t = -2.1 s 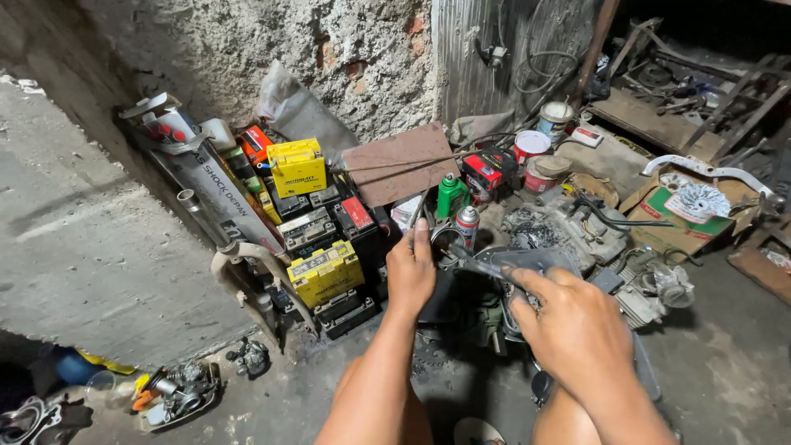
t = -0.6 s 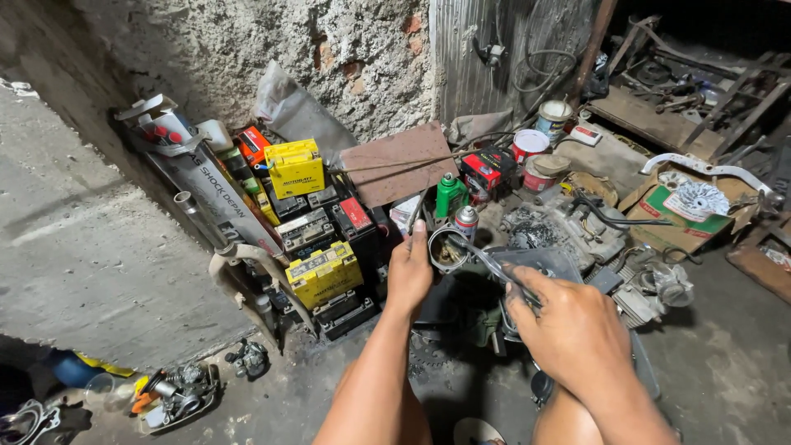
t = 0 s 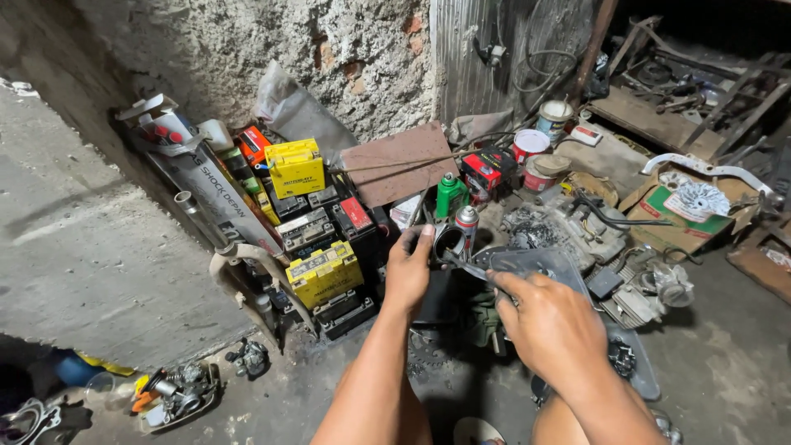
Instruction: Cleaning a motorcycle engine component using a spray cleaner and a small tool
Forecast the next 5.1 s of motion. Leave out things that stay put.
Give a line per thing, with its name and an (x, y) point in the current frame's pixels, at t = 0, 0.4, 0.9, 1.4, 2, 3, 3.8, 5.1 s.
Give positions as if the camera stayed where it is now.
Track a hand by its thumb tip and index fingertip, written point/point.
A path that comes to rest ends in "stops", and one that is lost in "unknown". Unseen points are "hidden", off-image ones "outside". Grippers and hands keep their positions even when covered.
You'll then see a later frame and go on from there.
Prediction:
silver metal carburetor part: (442, 245) (423, 238) (432, 241) (434, 235) (428, 231) (434, 236) stops
small green-handled brush: (480, 273) (485, 283) (476, 286) (485, 276) (498, 261) (477, 272) (474, 263) (486, 264)
left hand: (429, 228)/(438, 232) (432, 233)/(422, 226) (448, 243)/(428, 234) (418, 223)/(425, 224) (407, 222)/(418, 225) (414, 227)/(423, 224) (419, 228)/(427, 226) (418, 227)/(430, 235)
right hand: (502, 302)/(493, 274) (499, 295)/(496, 275) (491, 300)/(493, 284) (475, 325)/(475, 316) (508, 274)/(502, 259) (484, 294)/(486, 274) (492, 296)/(490, 280) (495, 280)/(494, 259)

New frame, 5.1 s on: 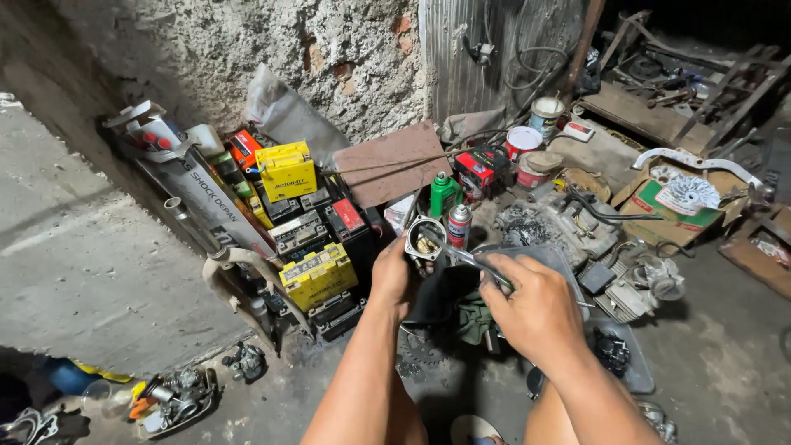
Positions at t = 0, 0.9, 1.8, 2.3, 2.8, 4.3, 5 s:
small green-handled brush: (477, 265) (476, 267) (458, 276) (460, 268) (458, 267) (462, 268) (467, 274)
left hand: (411, 228)/(423, 236) (414, 228)/(423, 233) (384, 216)/(419, 221) (388, 235)/(397, 253) (396, 218)/(421, 225) (404, 219)/(418, 241) (411, 218)/(426, 241)
right hand: (486, 280)/(485, 260) (491, 287)/(489, 266) (474, 295)/(472, 277) (481, 292)/(479, 270) (482, 296)/(478, 269) (484, 290)/(481, 273) (481, 288)/(482, 270)

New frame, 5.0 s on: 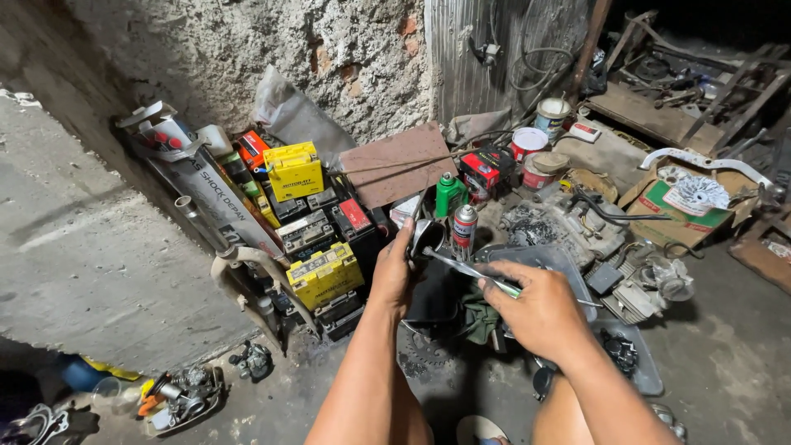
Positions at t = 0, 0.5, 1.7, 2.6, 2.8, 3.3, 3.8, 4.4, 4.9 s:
silver metal carburetor part: (421, 239) (419, 237) (428, 246) (411, 237) (417, 238) (421, 237) (438, 242) (440, 233) (442, 236)
small green-handled brush: (472, 271) (470, 261) (473, 268) (490, 253) (465, 278) (453, 289) (442, 298) (461, 316) (461, 316)
dark green rag: (478, 318) (478, 318) (478, 318) (478, 318) (478, 318) (478, 318) (478, 318) (487, 297) (498, 260)
left hand: (417, 214)/(431, 237) (408, 216)/(424, 241) (416, 226)/(420, 235) (397, 227)/(406, 238) (401, 228)/(410, 238) (402, 220)/(415, 237) (428, 227)/(434, 237) (443, 229)/(433, 223) (449, 235)/(435, 226)
right hand: (487, 284)/(487, 266) (496, 282)/(494, 264) (493, 283)/(496, 263) (501, 273)/(502, 259) (478, 293)/(486, 277) (454, 313)/(463, 290) (448, 320)/(457, 300) (481, 292)/(485, 275) (492, 246)/(503, 237)

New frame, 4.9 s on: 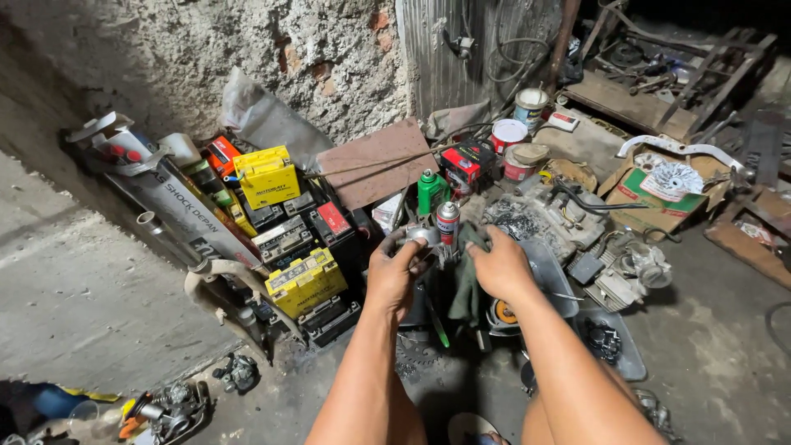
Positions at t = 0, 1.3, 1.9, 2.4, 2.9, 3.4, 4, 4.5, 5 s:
silver metal carburetor part: (420, 240) (445, 228) (437, 230) (438, 230) (446, 231) (451, 236) (440, 237) (441, 243) (447, 249)
dark green rag: (467, 274) (467, 261) (471, 258) (484, 246) (473, 271) (473, 280) (479, 281) (475, 291) (492, 295)
left hand: (427, 240)/(413, 230) (447, 246)/(431, 221) (436, 238)/(422, 217) (429, 232)/(426, 222) (457, 253)/(436, 225) (463, 258)/(438, 224) (452, 250)/(424, 214) (451, 260)/(439, 217) (455, 267)/(446, 227)
right hand: (471, 247)/(482, 237) (462, 228)/(467, 216) (470, 219)/(484, 205) (486, 213)/(499, 192) (457, 229)/(462, 214) (463, 234)/(464, 220) (464, 233)/(467, 218) (463, 237)/(467, 227) (472, 249)/(470, 243)

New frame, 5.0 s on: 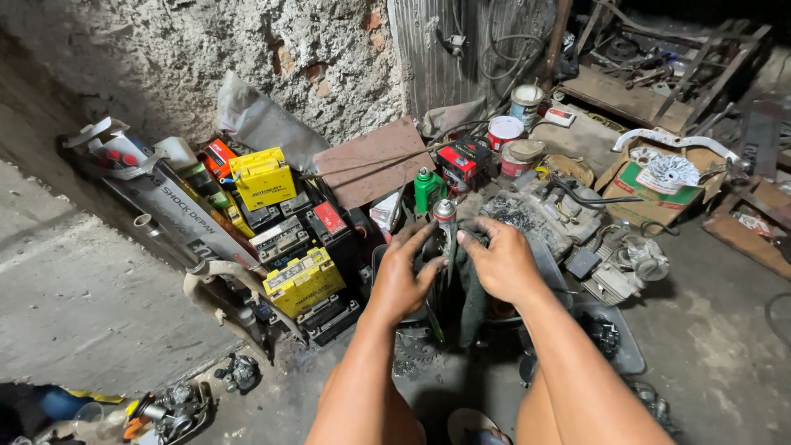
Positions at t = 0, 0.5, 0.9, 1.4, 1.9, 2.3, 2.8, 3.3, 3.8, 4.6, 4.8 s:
silver metal carburetor part: (438, 245) (442, 242) (432, 233) (423, 234) (426, 229) (430, 231) (429, 227) (435, 235) (443, 251) (447, 243) (448, 244)
dark green rag: (471, 284) (471, 283) (467, 272) (457, 284) (462, 285) (456, 281) (460, 276) (468, 286) (479, 292) (483, 265) (483, 263)
left hand: (446, 261)/(436, 223) (455, 258)/(434, 218) (447, 250)/(420, 211) (439, 245)/(409, 212) (439, 244)/(407, 211) (442, 243)/(417, 211) (434, 240)/(410, 213) (449, 262)/(428, 218) (457, 273)/(442, 227) (450, 262)/(435, 220) (442, 261)/(434, 222)
right hand: (463, 243)/(461, 238) (471, 229)/(475, 229) (466, 231)/(469, 216) (443, 242)/(440, 231) (445, 244)/(447, 231) (448, 234)/(453, 230) (471, 225)/(473, 217) (463, 224)/(460, 221) (456, 233)/(457, 234) (504, 203)/(497, 211) (504, 203)/(498, 206)

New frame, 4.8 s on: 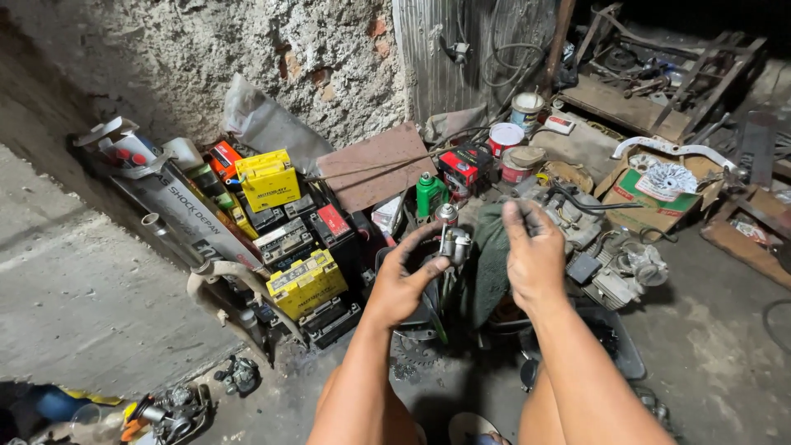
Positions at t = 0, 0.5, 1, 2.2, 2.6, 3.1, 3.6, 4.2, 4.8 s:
silver metal carburetor part: (454, 245) (445, 244) (441, 242) (437, 228) (448, 231) (439, 227) (438, 228) stops
dark green rag: (487, 263) (476, 278) (469, 281) (468, 286) (475, 286) (471, 289) (475, 293) (466, 289) (473, 304)
left hand: (448, 261)/(439, 222) (437, 250)/(437, 228) (423, 241)/(433, 232) (430, 238)/(413, 214) (452, 253)/(427, 213) (443, 246)/(418, 213) (438, 238)/(416, 215) (418, 235)/(422, 229) (424, 236)/(412, 218)
right hand: (509, 204)/(502, 208) (467, 223)/(460, 215) (463, 233)/(462, 214) (470, 229)/(462, 225) (471, 228)/(478, 221) (457, 234)/(462, 226) (459, 238)/(461, 231) (459, 237)/(463, 229) (457, 251)/(457, 244)

